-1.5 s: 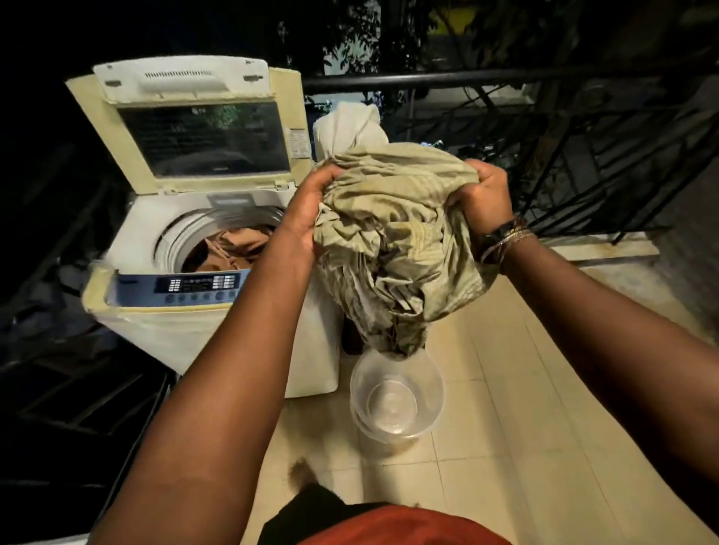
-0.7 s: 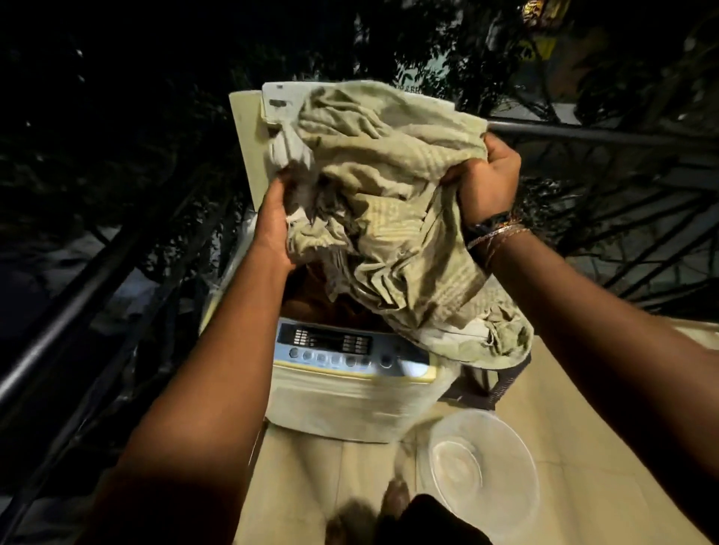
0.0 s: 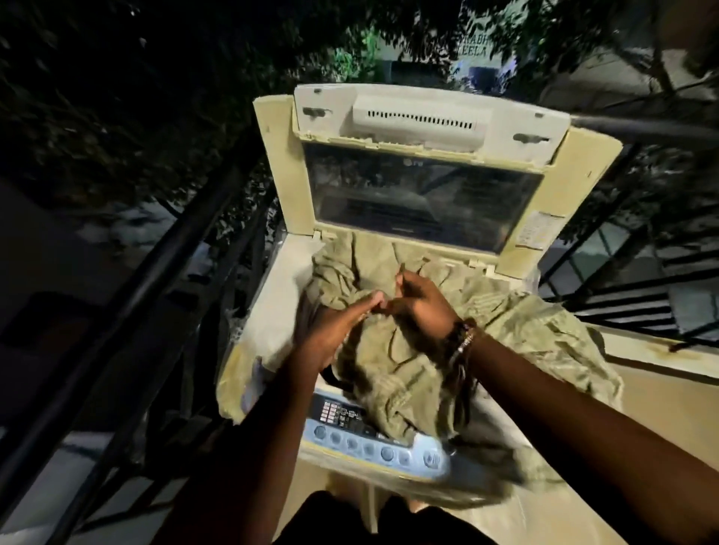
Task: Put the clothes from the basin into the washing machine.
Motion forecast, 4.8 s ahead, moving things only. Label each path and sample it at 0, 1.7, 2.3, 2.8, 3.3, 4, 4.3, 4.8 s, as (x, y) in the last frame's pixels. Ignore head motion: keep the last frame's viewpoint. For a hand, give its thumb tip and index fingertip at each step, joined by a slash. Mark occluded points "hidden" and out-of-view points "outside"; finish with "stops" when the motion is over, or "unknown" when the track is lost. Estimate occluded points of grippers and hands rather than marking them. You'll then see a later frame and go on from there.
bundle of olive-green laundry: (410, 337) (353, 262) (369, 297) (379, 319) (380, 328) (379, 333) (376, 334) (372, 338)
left hand: (380, 306)/(373, 292) (325, 200)/(311, 181) unknown
right hand: (381, 314)/(391, 301) (377, 307)/(431, 245) unknown

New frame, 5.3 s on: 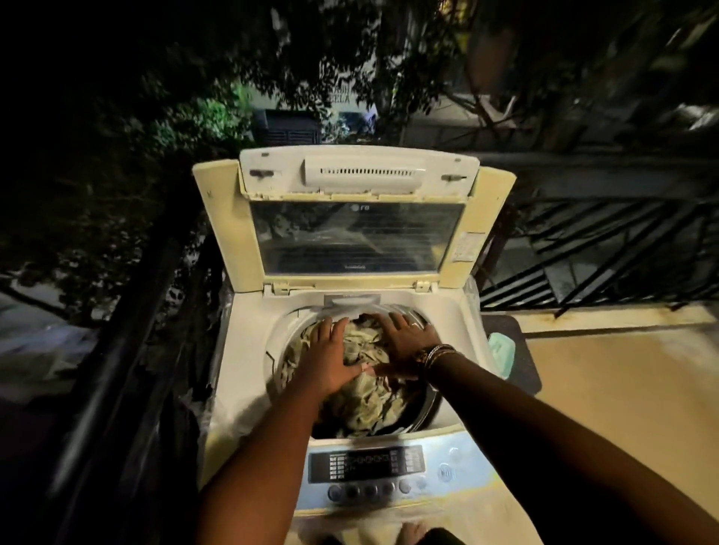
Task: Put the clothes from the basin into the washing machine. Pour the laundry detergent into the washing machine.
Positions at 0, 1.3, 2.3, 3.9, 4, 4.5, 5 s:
left hand: (367, 364)/(344, 314) (534, 476)/(521, 395) (510, 495)/(513, 425) (341, 301)/(346, 303) (342, 302)/(346, 309) (336, 314)/(340, 321) (353, 348)/(343, 349)
right hand: (368, 373)/(375, 311) (562, 471)/(586, 386) (560, 510)/(591, 441) (365, 313)/(373, 304) (366, 313)/(375, 303) (365, 337)/(372, 318) (396, 352)/(405, 342)

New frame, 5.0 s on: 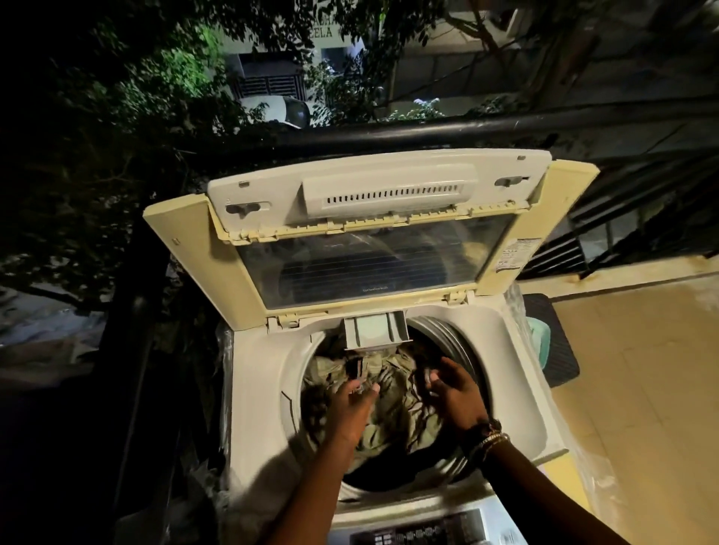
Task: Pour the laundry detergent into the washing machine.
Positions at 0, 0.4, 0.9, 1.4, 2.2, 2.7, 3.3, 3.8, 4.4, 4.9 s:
mint-green detergent tub: (539, 342) (539, 342) (539, 342) (535, 342) (625, 351) outside (673, 452) (562, 401) (507, 373) (416, 403)
small detergent scoop: (532, 342) (532, 342) (532, 342) (532, 342) (609, 349) outside (679, 444) (556, 414) (504, 369) (401, 331)
left hand: (383, 383)/(370, 381) (493, 396)/(487, 379) (601, 366)/(564, 326) (565, 352)/(518, 327) (653, 380)/(598, 333) outside/(686, 441) (662, 514)/(626, 419) (563, 454)/(530, 368) (509, 427)/(479, 346) (405, 455)/(388, 376)
right hand: (431, 380)/(439, 363) (541, 402)/(549, 374) (590, 375)/(585, 343) (539, 334)/(522, 316) (634, 347)/(625, 341) outside outside/(714, 445) (583, 402)/(580, 400) (532, 361)/(532, 360) (424, 334)/(426, 335)

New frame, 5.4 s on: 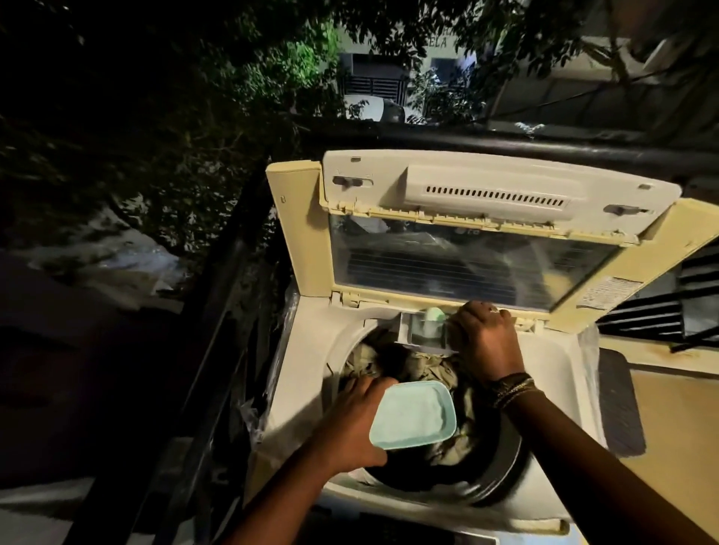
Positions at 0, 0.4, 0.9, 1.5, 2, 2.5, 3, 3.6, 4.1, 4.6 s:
mint-green detergent tub: (413, 415) (419, 406) (422, 412) (577, 424) (697, 415) (597, 400) (605, 409) stops
small detergent scoop: (434, 318) (445, 306) (448, 345) (583, 435) (699, 419) (597, 400) (600, 407) (603, 415) stops
left hand: (389, 450)/(397, 377) (391, 441)/(403, 370) (393, 450)/(405, 378) (555, 466)/(564, 381) (681, 439)/(679, 382) (580, 426)/(576, 385) (629, 407)/(621, 374) (460, 399)/(457, 392) (424, 384)/(411, 346) (425, 350)/(416, 315)
right hand: (456, 331)/(455, 322) (477, 336)/(473, 319) (465, 359)/(466, 359) (554, 457)/(590, 394) (674, 431)/(691, 391) (600, 427)/(601, 388) (623, 413)/(637, 378) (489, 415)/(487, 384) (429, 388)/(434, 357) (432, 361)/(434, 332)

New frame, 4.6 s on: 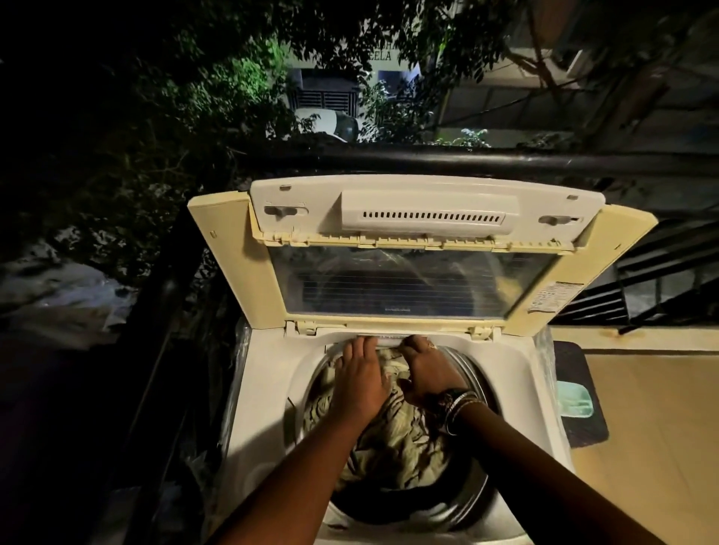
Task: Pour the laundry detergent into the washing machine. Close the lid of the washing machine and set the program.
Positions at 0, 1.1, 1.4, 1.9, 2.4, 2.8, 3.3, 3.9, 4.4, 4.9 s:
washing machine lid: (413, 267) (414, 260) (414, 283) (415, 405) (406, 429) (399, 426) stops
left hand: (389, 371)/(377, 336) (415, 258)/(398, 147) (427, 297)/(403, 206) outside/(397, 528) outside outside/(390, 526) outside/(397, 514) outside outside outside
right hand: (398, 382)/(397, 351) (428, 196)/(467, 116) (419, 242)/(453, 221) (428, 534)/(470, 486) outside/(435, 540) outside/(419, 520) outside/(419, 516) outside outside outside

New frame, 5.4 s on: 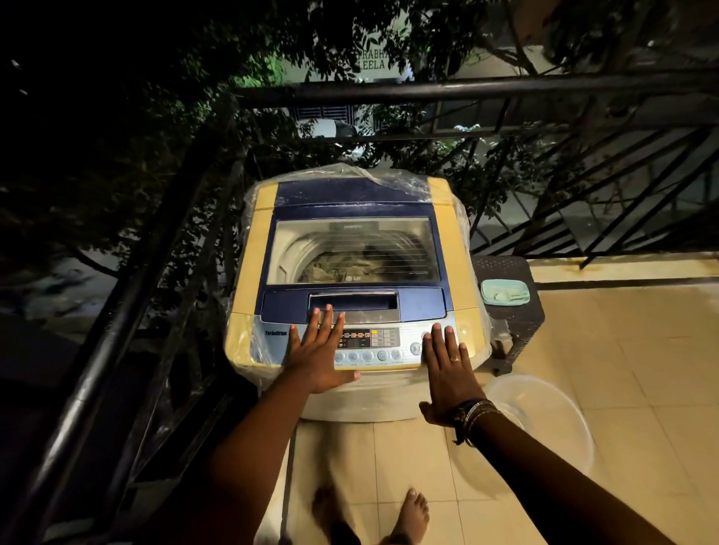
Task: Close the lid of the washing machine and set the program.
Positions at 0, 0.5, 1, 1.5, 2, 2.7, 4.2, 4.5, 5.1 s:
left hand: (361, 373)/(340, 313) (357, 377)/(336, 318) (350, 398)/(329, 340) (355, 404)/(328, 345) (353, 405)/(328, 345) (354, 416)/(331, 350) (353, 411)/(337, 349) stops
right hand: (420, 403)/(432, 334) (424, 407)/(421, 334) (432, 405)/(419, 338) (439, 406)/(421, 341) (432, 406)/(420, 340) (393, 401)/(398, 348) (398, 395)/(384, 347) (382, 402)/(366, 348) (385, 401)/(364, 351)

